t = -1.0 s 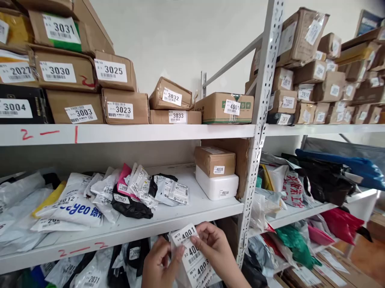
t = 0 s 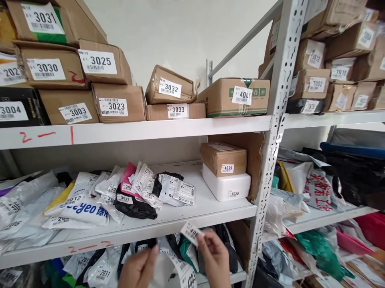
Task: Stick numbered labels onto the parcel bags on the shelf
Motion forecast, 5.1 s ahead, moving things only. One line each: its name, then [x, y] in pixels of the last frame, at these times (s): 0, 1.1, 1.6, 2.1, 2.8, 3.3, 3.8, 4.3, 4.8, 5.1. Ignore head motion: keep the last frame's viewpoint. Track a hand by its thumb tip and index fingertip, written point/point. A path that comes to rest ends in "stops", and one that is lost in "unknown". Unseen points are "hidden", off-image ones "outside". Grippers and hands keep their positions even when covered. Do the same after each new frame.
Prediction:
strip of numbered labels: hidden [160, 233] [156, 232] [156, 232] [162, 232] [174, 246] [187, 236] [175, 224] [182, 231] [187, 235]
white label 4001: [192, 232] [179, 180] [159, 200] [160, 196] [161, 195] [161, 195] hidden hidden hidden hidden
white label 4002: hidden hidden hidden hidden [164, 220] [173, 223] [193, 208] [180, 191] [171, 193] [173, 195]
white label 4003: hidden hidden [161, 217] [159, 218] [168, 232] [180, 226] [190, 221] hidden hidden hidden
small black parcel bag: [161, 180] [164, 189] [160, 185] [161, 186] [177, 175] stops
light grey parcel bag: [169, 188] [169, 188] [169, 188] [169, 188] [169, 188] [169, 188] [180, 185] [177, 184] [176, 186] [176, 188]
white label 4001: hidden hidden [158, 229] [157, 232] [166, 239] [174, 245] [187, 236] [175, 213] [179, 215] [181, 217]
white label 4002: hidden [160, 242] [154, 242] [154, 245] [166, 254] [176, 261] [187, 253] [176, 227] [182, 231] [187, 234]
white label 4003: hidden hidden hidden hidden hidden hidden hidden [177, 244] [185, 249] [191, 252]
right hand: [196, 237]/[196, 240] [182, 183]/[185, 185] [162, 195]/[165, 200] [161, 197]/[165, 197] [163, 225]/[159, 215] [175, 221]/[178, 212] [193, 206]/[193, 206] [173, 187]/[176, 193] unknown

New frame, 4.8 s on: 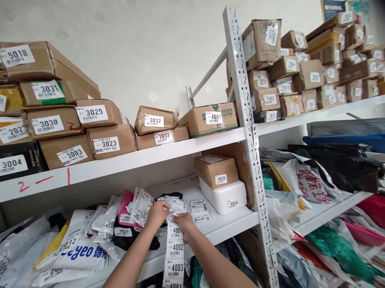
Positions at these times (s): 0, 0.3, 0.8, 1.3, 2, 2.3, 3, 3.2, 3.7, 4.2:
strip of numbered labels: [188, 256] [193, 261] [212, 260] [211, 269] [196, 267] [209, 268] [200, 239] [181, 236] outside outside
white label 4003: hidden hidden [207, 237] [207, 238] [194, 245] [200, 210] [196, 208] [194, 209] [188, 212] [182, 216]
clear parcel bag with shipping label: [199, 210] [199, 210] [199, 210] [199, 210] [199, 210] [199, 210] [196, 208] [178, 207] [177, 209] [184, 210]
white label 4001: [182, 239] [185, 240] [211, 258] [210, 257] [196, 267] [207, 254] [198, 283] outside outside outside
white label 4002: [188, 257] [193, 259] [216, 278] [212, 277] [198, 286] [211, 271] [199, 230] [180, 227] outside outside
white label 4003: [193, 278] [200, 281] [207, 286] outside hidden hidden [202, 246] [182, 242] hidden hidden
left hand: [167, 210]/[171, 208] [165, 212]/[169, 212] [205, 230]/[203, 229] [205, 231]/[206, 238] [194, 229]/[185, 247] [201, 236]/[190, 254] [188, 214]/[189, 217] [173, 211]/[173, 212] outside outside

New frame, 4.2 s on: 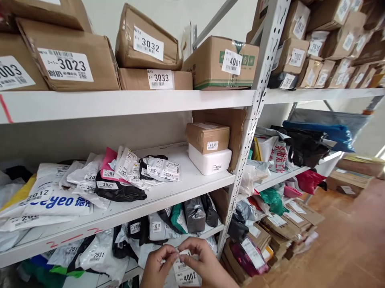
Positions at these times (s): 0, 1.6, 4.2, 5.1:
strip of numbered labels: [186, 270] [170, 232] [172, 231] [174, 235]
white label 4001: [183, 257] [172, 222] [176, 217] [176, 216]
white label 4002: [187, 277] [171, 229] [174, 226] [177, 226]
right hand: [180, 256]/[179, 248] [176, 218]/[174, 221] [177, 221]/[174, 227] [179, 225]/[176, 227]

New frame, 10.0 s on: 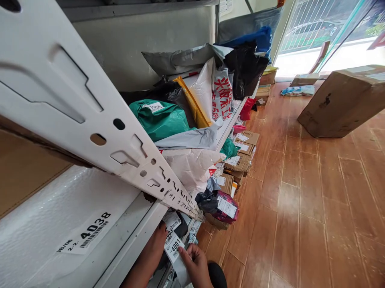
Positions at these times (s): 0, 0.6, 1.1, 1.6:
strip of numbered labels: [176, 253] [180, 258] [193, 255] [196, 255]
white label 4003: [171, 239] [171, 231] [169, 235] [168, 235]
left hand: [163, 232]/[166, 230] [163, 234]/[167, 214] [162, 246]/[159, 227] [179, 258]/[180, 263]
right hand: [180, 247]/[188, 259] [185, 253]/[192, 265] [196, 248]/[202, 259] [200, 248]/[205, 260]

